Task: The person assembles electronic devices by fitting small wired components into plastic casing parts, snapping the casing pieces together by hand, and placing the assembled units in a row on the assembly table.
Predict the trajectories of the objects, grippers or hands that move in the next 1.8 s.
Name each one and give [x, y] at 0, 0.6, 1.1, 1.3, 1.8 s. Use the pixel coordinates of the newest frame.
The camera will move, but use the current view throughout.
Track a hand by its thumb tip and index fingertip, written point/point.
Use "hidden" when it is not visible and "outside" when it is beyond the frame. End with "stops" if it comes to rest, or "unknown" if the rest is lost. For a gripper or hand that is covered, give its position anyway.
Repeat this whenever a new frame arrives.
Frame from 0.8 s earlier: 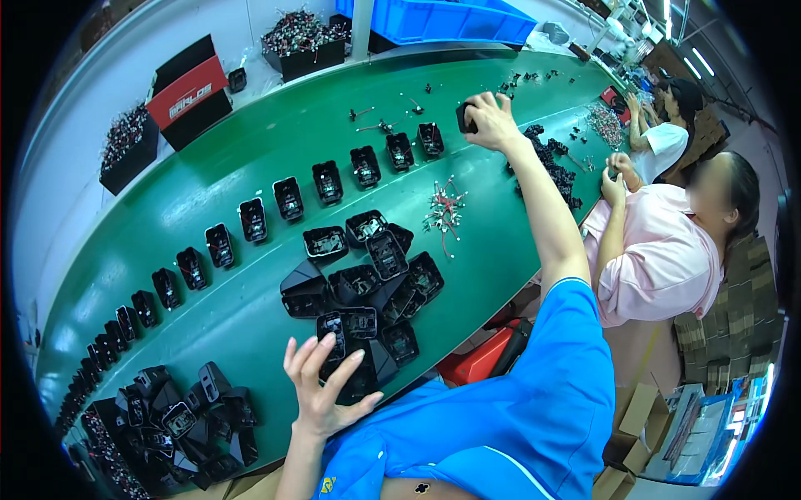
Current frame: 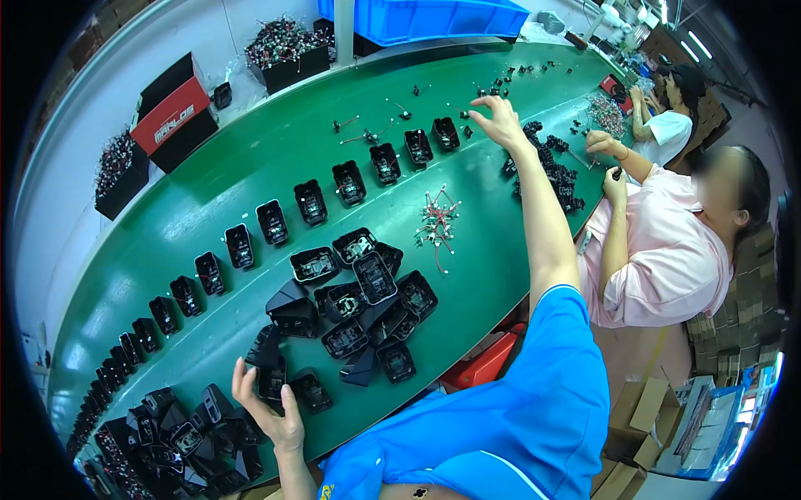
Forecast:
black plastic casing shell: [269, 379] [249, 382] [239, 367] [240, 359] [246, 362]
small black component: [464, 115] [487, 133] [492, 207] [492, 213] [472, 208]
left hand: [290, 388]/[264, 367] [271, 388]/[236, 373] [224, 365]/[229, 326] [224, 352]/[229, 312] [231, 346]/[239, 311]
right hand: [463, 123]/[466, 113] [486, 141]/[491, 134] [492, 214]/[497, 207] [494, 222]/[497, 215] [471, 223]/[473, 217]

